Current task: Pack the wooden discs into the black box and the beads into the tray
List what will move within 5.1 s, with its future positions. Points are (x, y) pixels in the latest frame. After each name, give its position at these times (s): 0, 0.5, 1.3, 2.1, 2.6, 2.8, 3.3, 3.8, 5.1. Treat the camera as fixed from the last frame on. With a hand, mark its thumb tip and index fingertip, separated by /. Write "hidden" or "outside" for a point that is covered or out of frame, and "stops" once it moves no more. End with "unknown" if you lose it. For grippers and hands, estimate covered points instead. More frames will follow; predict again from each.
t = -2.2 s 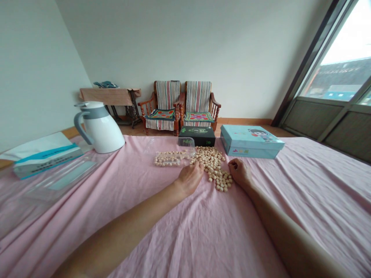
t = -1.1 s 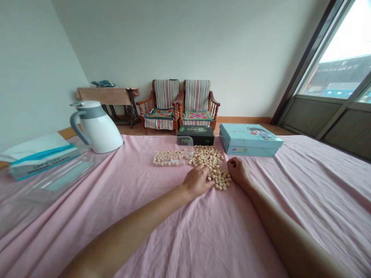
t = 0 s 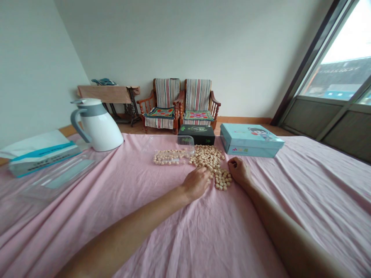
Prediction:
left hand: (210, 181)/(210, 183) (199, 151)/(199, 149) (205, 179)/(209, 173) (193, 176)/(200, 176) (195, 178)/(197, 178) (188, 153)/(190, 150) (197, 176)/(202, 175) (191, 147)/(194, 144) (189, 185)/(194, 187)
right hand: (231, 163)/(228, 164) (230, 163)/(228, 164) (214, 168)/(208, 169) (224, 165)/(220, 164) stops

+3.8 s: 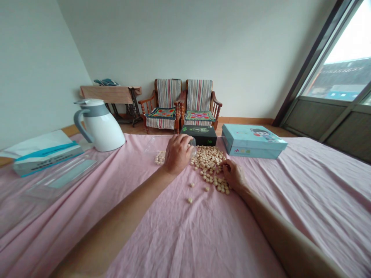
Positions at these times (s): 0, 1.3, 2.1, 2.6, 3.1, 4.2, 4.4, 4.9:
left hand: (193, 148)/(195, 145) (191, 186)/(196, 188) (190, 202)/(195, 199) (185, 154)/(191, 150) (177, 184)/(181, 184) (165, 156)/(164, 158) (165, 156)/(164, 159) (184, 177)/(186, 176)
right hand: (224, 166)/(220, 166) (224, 167)/(220, 166) (223, 167)/(220, 166) (224, 167)/(219, 166) (218, 163)/(214, 163) (187, 156)/(188, 155) (189, 162)/(190, 162) (201, 148)/(196, 147)

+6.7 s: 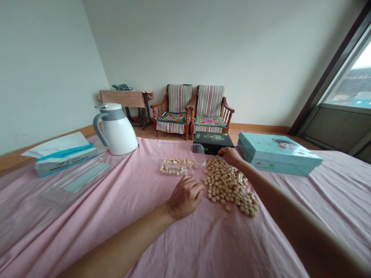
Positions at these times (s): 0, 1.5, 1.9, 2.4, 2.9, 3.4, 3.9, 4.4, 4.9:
clear plastic tray: (178, 160) (178, 160) (179, 161) (189, 169) stops
left hand: (202, 191)/(203, 193) (197, 187)/(203, 183) (184, 168)/(185, 166) (194, 184)/(198, 179) (203, 199)/(206, 199) (203, 175)/(207, 172) (202, 194)/(205, 193) (205, 189)/(206, 193) (208, 203)/(211, 204)
right hand: (224, 156)/(218, 155) (223, 175)/(213, 174) (255, 173)/(248, 169) (256, 174)/(250, 170) (248, 177)/(241, 173) stops

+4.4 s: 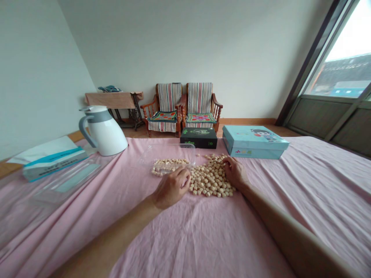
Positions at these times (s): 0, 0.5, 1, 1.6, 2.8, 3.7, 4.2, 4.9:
left hand: (187, 177)/(187, 180) (190, 189)/(192, 189) (184, 160)/(186, 158) (194, 194)/(195, 195) (192, 188)/(194, 189) (192, 185)/(195, 185) (185, 158)/(187, 157) (191, 182)/(194, 185)

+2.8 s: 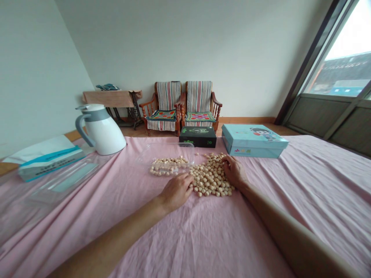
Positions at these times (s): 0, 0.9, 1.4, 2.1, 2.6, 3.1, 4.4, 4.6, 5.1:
left hand: (191, 187)/(193, 189) (190, 185)/(193, 184) (184, 157)/(185, 156) (190, 181)/(193, 184) (185, 163)/(189, 160) (188, 183)/(190, 188) (180, 155)/(183, 149) (192, 174)/(194, 175) (195, 189)/(197, 190)

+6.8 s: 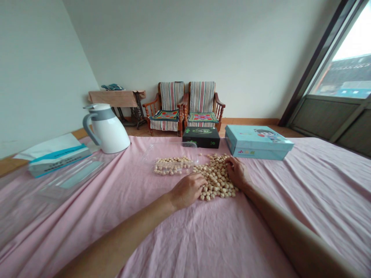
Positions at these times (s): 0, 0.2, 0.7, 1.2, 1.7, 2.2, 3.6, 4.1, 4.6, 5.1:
clear plastic tray: (171, 161) (171, 161) (171, 161) (168, 161) (166, 160) (161, 164) stops
left hand: (202, 186)/(208, 187) (189, 162)/(194, 156) (170, 172)/(175, 165) (160, 174)/(164, 162) (160, 175)/(164, 162) (160, 175)/(164, 162) (150, 168)/(157, 163) stops
right hand: (228, 164)/(224, 163) (228, 164)/(224, 163) (221, 163)/(215, 163) (209, 158)/(206, 158) (203, 150)/(198, 150) (200, 140)/(196, 138) (197, 166)/(194, 168) (204, 156)/(200, 155) (201, 167)/(196, 166) (205, 160)/(201, 162)

